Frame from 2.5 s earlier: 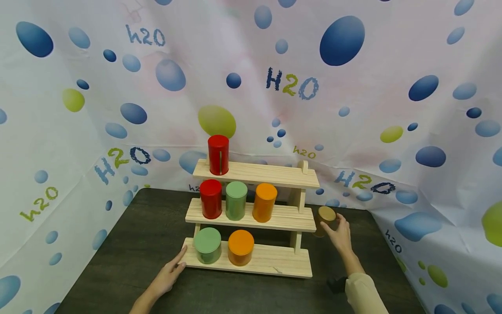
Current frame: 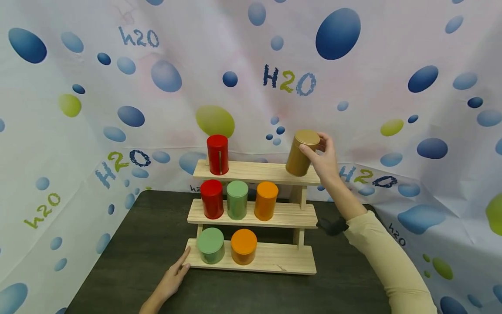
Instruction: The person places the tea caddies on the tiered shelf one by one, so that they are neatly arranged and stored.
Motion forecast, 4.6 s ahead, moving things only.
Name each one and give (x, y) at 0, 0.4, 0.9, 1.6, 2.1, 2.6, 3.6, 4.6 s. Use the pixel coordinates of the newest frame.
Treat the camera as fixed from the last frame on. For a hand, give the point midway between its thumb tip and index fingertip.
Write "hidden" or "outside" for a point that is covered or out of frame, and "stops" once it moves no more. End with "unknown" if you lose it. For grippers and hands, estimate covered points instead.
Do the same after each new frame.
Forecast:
gold cylindrical tea caddy: (302, 153) (280, 165) (272, 158) (258, 157) (250, 161) (246, 159) (242, 158) (241, 159)
right hand: (308, 139) (281, 146) (275, 143) (262, 143) (252, 148) (249, 146) (246, 146) (264, 157)

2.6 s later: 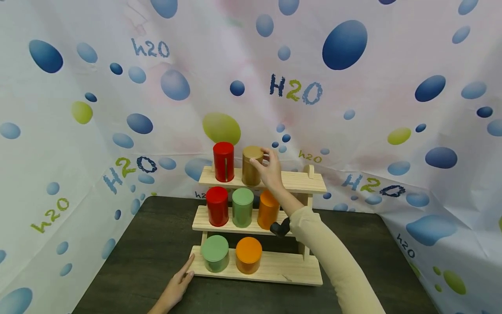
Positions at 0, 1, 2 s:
right hand: (255, 153) (252, 153) (270, 163)

